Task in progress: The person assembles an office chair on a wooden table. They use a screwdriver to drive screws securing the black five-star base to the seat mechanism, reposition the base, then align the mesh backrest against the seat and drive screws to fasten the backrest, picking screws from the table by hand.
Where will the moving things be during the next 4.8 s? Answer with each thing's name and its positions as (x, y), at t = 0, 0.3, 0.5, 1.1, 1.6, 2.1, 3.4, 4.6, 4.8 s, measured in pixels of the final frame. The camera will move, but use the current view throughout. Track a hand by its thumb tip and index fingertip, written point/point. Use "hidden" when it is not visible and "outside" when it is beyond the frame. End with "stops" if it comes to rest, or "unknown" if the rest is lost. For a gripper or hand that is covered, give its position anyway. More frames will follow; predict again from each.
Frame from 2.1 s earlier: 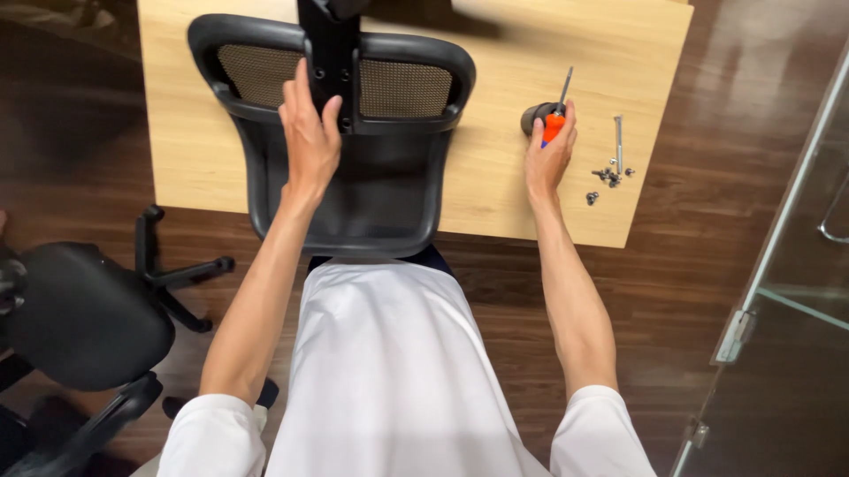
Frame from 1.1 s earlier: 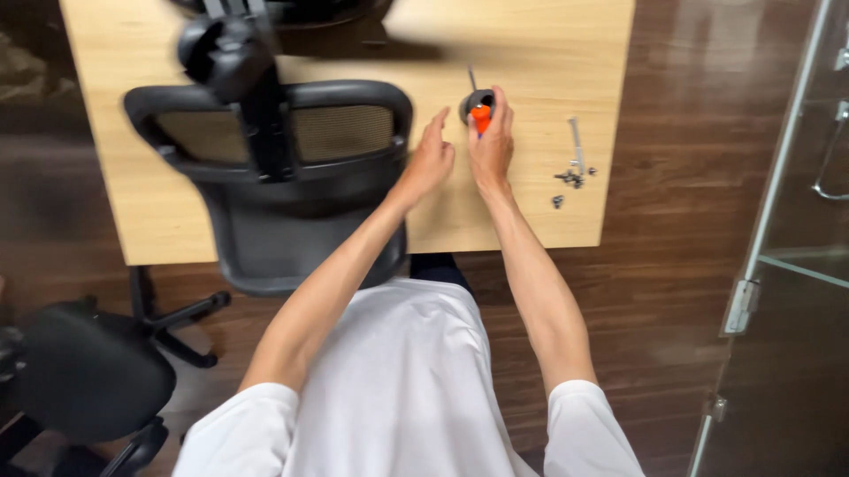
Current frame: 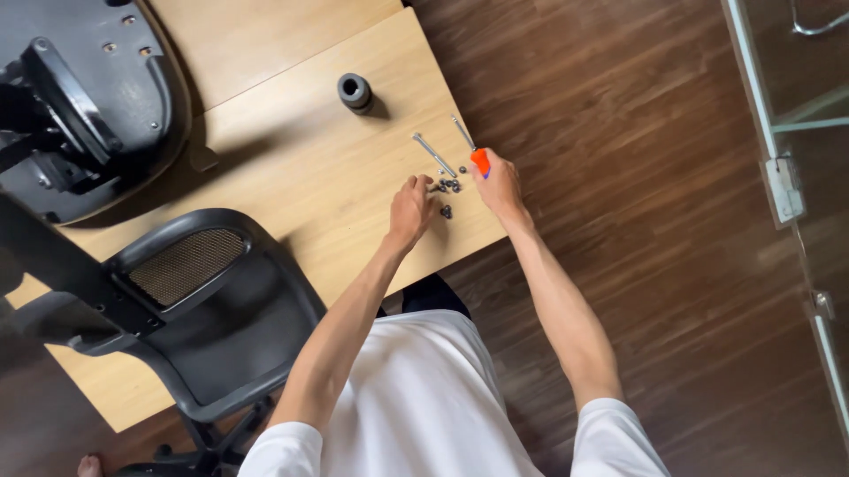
orange and blue screwdriver: (479, 159) (473, 161) (476, 162) (319, 256) (266, 310) (248, 322) (193, 303) (182, 297) (189, 282)
small black screw: (432, 188) (431, 183) (423, 179) (265, 238) (202, 295) (189, 308) (163, 268) (169, 281) (139, 286)
left hand: (433, 200)/(429, 183) (427, 189)/(425, 184) (421, 184)/(416, 181) (260, 246)/(263, 239) (186, 296)/(199, 288) (172, 304)/(181, 292) (189, 252)/(199, 233) (187, 267)/(209, 250) (186, 280)/(198, 263)
right hand: (469, 164)/(477, 155) (462, 164)/(468, 158) (461, 168)/(474, 159) (320, 270)/(324, 251) (271, 325)/(270, 305) (255, 333)/(252, 317) (213, 316)/(193, 296) (203, 306)/(185, 289) (205, 291)/(195, 272)

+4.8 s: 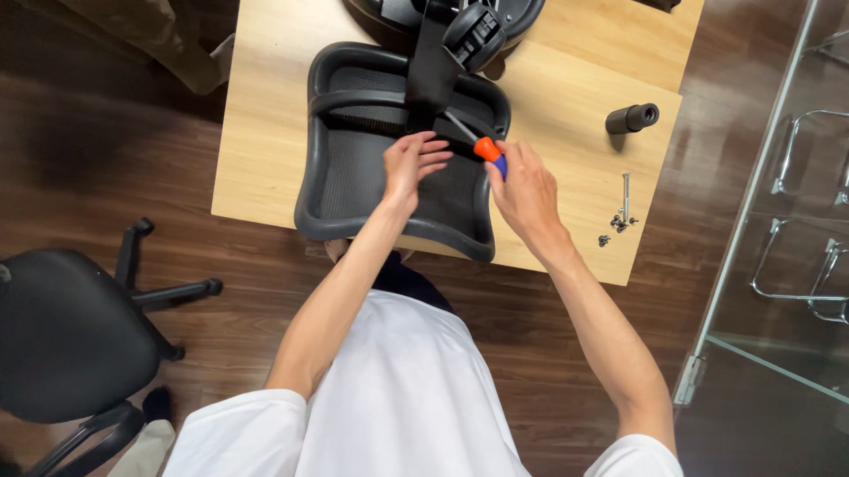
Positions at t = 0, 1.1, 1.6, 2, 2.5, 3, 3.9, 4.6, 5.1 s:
orange and blue screwdriver: (486, 148) (444, 194) (430, 219) (425, 233) (433, 230) (454, 215) (508, 27) stops
black mesh chair backrest: (402, 150) (415, 149) (430, 144) (431, 152) stops
small black screw: (446, 113) (417, 143) (399, 178) (389, 204) (396, 204) (426, 178) hidden hidden hidden
left hand: (417, 135)/(432, 132) (410, 98)/(403, 76) (439, 66)/(433, 56) (438, 67)/(431, 41) (435, 106)/(423, 99) (436, 103)/(419, 99) (438, 106)/(420, 98) (440, 123)/(426, 102) (442, 129)/(428, 100)
right hand: (488, 165)/(500, 147) (444, 209)/(454, 196) (432, 234)/(439, 219) (429, 247)/(435, 227) (437, 245)/(442, 225) (451, 230)/(461, 213) (479, 35)/(480, 42) (481, 24)/(484, 28) (482, 31)/(486, 36)

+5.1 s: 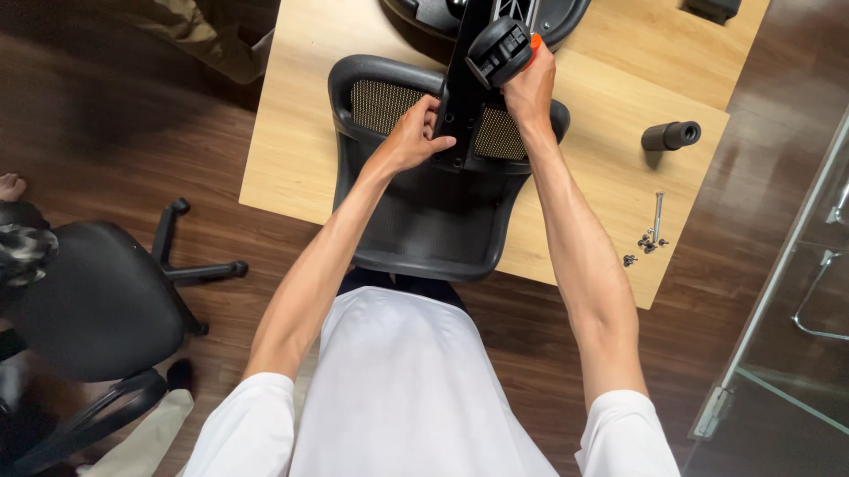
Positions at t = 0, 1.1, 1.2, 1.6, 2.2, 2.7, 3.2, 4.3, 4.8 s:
orange and blue screwdriver: (535, 42) (560, 83) (569, 129) (504, 226) (486, 216) (485, 215) (481, 220) (482, 159) (482, 158)
small black screw: hidden hidden (600, 75) (477, 202) (461, 185) (462, 180) (456, 187) (458, 159) (459, 158)
right hand: (503, 48)/(506, 53) (533, 70)/(534, 61) (547, 110)/(541, 110) (503, 233)/(500, 210) (487, 224)/(492, 215) (483, 226)/(491, 212) (481, 233)/(488, 220) (460, 161)/(465, 160) (464, 173)/(493, 157)

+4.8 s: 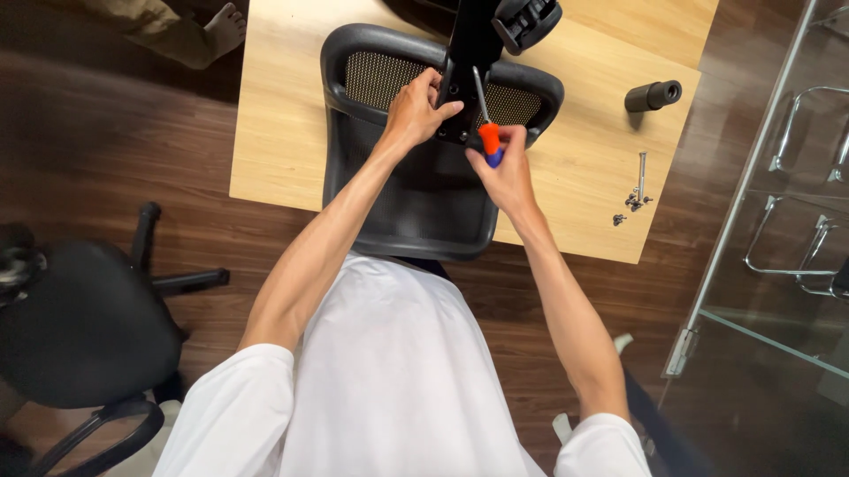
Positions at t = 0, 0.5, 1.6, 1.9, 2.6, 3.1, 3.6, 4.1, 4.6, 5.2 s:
orange and blue screwdriver: (488, 134) (504, 173) (491, 156) (486, 154) (493, 149) (495, 147) (491, 155) (496, 149) (497, 148) (488, 155)
right hand: (470, 150)/(499, 132) (510, 196)/(516, 175) (491, 174)/(511, 168) (505, 182)/(504, 158) (498, 162)/(527, 146) (496, 155)/(519, 137) (504, 173)/(519, 159) (508, 164)/(535, 156) (504, 160)/(534, 138) (498, 179)/(499, 157)

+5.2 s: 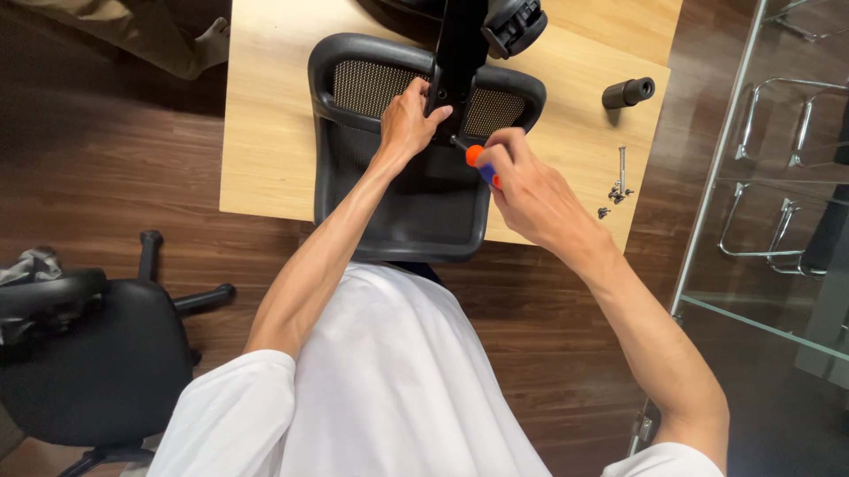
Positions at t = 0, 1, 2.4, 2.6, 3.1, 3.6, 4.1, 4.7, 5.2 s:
right hand: (485, 179)/(487, 158) (495, 180)/(493, 161) (496, 178)/(496, 167) (489, 170)/(517, 167) (489, 168)/(514, 154) (503, 185)/(495, 162) (490, 175)/(493, 165) (478, 181)/(505, 168) (485, 187)/(492, 168)

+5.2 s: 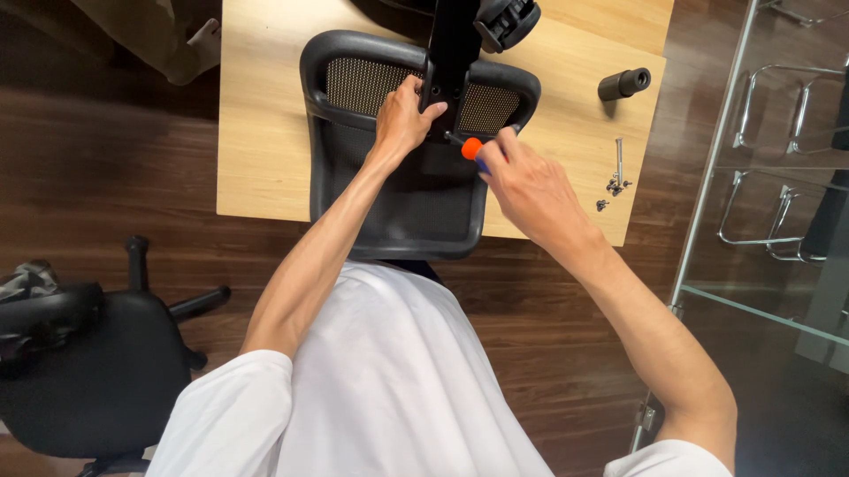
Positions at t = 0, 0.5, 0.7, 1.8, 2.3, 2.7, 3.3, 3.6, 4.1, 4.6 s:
orange and blue screwdriver: (472, 148) (475, 148) (475, 149) (474, 146) (469, 147) (489, 151) (528, 188) (586, 228) (608, 256) (637, 224)
black mesh chair backrest: (407, 144) (407, 142) (406, 143) (405, 144) (406, 144) (402, 144) (394, 127) stops
left hand: (443, 105)/(420, 88) (443, 104)/(421, 86) (444, 105)/(422, 89) (443, 106)/(423, 91) (443, 105)/(423, 90) (434, 106)/(417, 81) (554, 162)/(548, 164) (619, 216)/(608, 216) (597, 216)/(604, 211) (619, 208)/(615, 206)
right hand: (482, 177)/(489, 157) (476, 170)/(501, 153) (473, 166)/(500, 141) (491, 169)/(492, 149) (468, 167)/(491, 150) (508, 174)/(522, 157) (517, 219)/(514, 196) (554, 225)/(557, 221) (601, 247)/(592, 245) (631, 218)/(618, 215)

